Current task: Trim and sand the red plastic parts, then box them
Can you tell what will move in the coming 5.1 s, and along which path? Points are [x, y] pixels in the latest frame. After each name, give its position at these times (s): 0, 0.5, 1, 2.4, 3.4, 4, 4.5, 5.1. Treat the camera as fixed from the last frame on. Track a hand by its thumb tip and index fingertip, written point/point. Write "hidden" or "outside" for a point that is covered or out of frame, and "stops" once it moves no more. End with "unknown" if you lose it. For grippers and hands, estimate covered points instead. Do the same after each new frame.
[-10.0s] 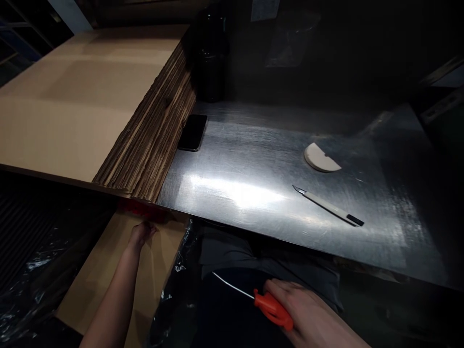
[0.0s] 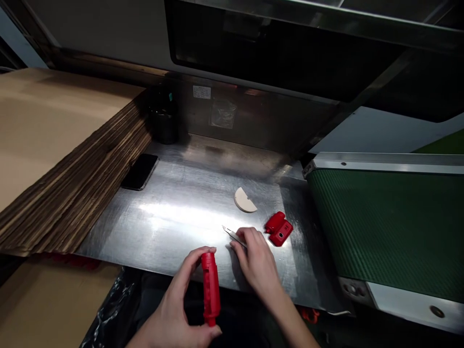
red plastic housing: [210, 287] [199, 315] [199, 327] [200, 336] [205, 315] [205, 294] [193, 277] [181, 261]
white craft knife: [236, 238] [232, 271] [216, 296] hidden hidden [244, 279] [251, 306] [229, 246]
left hand: [213, 330]/[205, 251] outside/[205, 274] outside/[205, 282] outside/[208, 284] outside/[207, 274] outside/[202, 259] unknown
right hand: [232, 243]/[232, 243] [234, 264]/[235, 278] [217, 295]/[224, 320] [217, 308]/[224, 329] [217, 288]/[227, 309] [235, 259]/[236, 274] [243, 263]/[243, 278] [239, 202]/[246, 197]

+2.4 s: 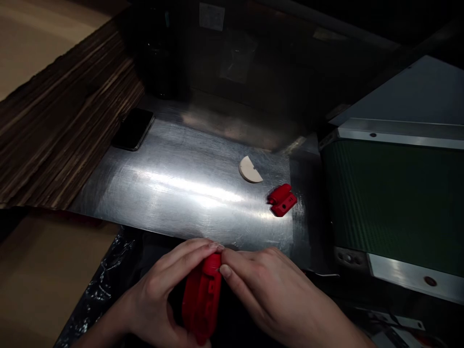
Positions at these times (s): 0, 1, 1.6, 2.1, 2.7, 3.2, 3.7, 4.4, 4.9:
red plastic housing: [203, 298] [206, 281] [208, 264] [194, 243] [181, 222] [170, 210] [169, 210] [163, 209] [164, 212]
white craft knife: hidden hidden [251, 246] [258, 271] [235, 213] stops
white half-round sanding pad: [249, 171] [249, 171] [249, 171] [249, 171] [247, 166] [203, 216] [200, 218] [195, 217] [237, 170]
left hand: [207, 341]/[211, 247] [207, 317]/[210, 237] [211, 330]/[204, 223] unknown
right hand: [219, 269]/[225, 286] [220, 251]/[229, 270] [241, 225]/[240, 239] [251, 229]/[247, 243] [245, 171]/[252, 166] [202, 226]/[200, 218] [199, 220]/[198, 214] [194, 220]/[193, 215] [239, 175]/[243, 173]

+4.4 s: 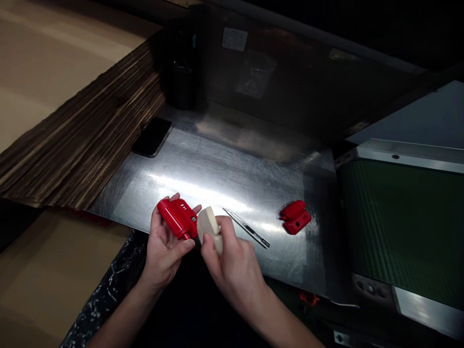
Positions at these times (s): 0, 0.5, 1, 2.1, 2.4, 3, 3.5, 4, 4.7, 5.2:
red plastic housing: [179, 218] [173, 226] [191, 221] [192, 207] stops
red plastic housing: [295, 217] [295, 217] [295, 217] [268, 249] [230, 261] [207, 264] [208, 287] [210, 298] [209, 302] [209, 308]
white craft knife: [247, 228] [247, 228] [247, 228] [247, 228] [247, 228] [236, 221] [242, 252] [227, 268] [223, 274] [223, 279]
white half-round sanding pad: [210, 229] [250, 183] [256, 186] stops
left hand: [194, 236]/[172, 199] [168, 235]/[177, 202] [167, 247]/[152, 191] [254, 292]/[245, 230] [230, 305]/[222, 225] [215, 309]/[205, 230] outside/[219, 245] outside/[218, 252] outside/[218, 257] outside/[223, 263]
right hand: [210, 234]/[208, 228] [252, 188]/[256, 186] [193, 224]/[183, 234] [262, 265]/[280, 212] [221, 300]/[233, 222] [243, 225]/[237, 226] [244, 254]/[237, 261] [230, 270]/[217, 267] [226, 275]/[219, 277] [224, 282]/[224, 288]

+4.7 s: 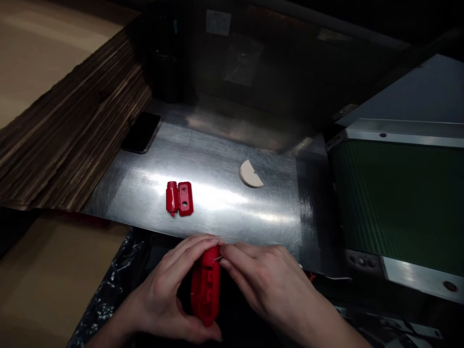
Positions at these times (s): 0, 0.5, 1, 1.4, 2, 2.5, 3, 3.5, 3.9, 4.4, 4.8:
red plastic housing: [207, 285] [207, 290] [207, 285] [203, 265] [195, 225] [190, 214] [187, 210] [179, 210] [178, 209] [175, 213] [180, 218]
white craft knife: [220, 258] [221, 263] [223, 262] [241, 237] [261, 223] [273, 214] stops
white half-round sanding pad: [250, 175] [250, 175] [250, 175] [250, 175] [250, 174] [246, 198] [221, 218] [213, 223] [213, 218] [209, 229] [217, 222]
left hand: [219, 336]/[214, 242] [217, 339]/[219, 247] [217, 321]/[219, 243] [215, 304]/[211, 228] [167, 225]/[199, 201] [189, 220]/[185, 193] [205, 233]/[172, 189] [201, 232]/[166, 190] [200, 235]/[164, 192] [197, 235]/[164, 193] [201, 244]/[165, 195]
right hand: [223, 260]/[217, 262] [222, 266]/[223, 272] [224, 259]/[233, 276] [228, 238]/[228, 245] [255, 187]/[257, 180] [237, 202]/[241, 204] [219, 229]/[218, 226] [216, 228]/[212, 225] [213, 232]/[211, 229] [211, 235]/[209, 230] [218, 233]/[217, 230]

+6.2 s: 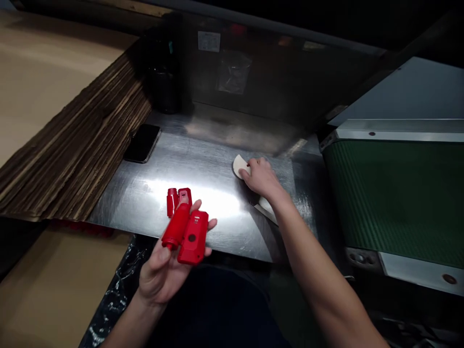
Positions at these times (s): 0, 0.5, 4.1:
red plastic housing: [186, 233] [213, 255] hidden
left hand: [168, 248]/[188, 209] [188, 269]/[217, 214] [122, 230]/[123, 227]
right hand: [243, 169]/[246, 169] [261, 300]/[260, 313] unknown

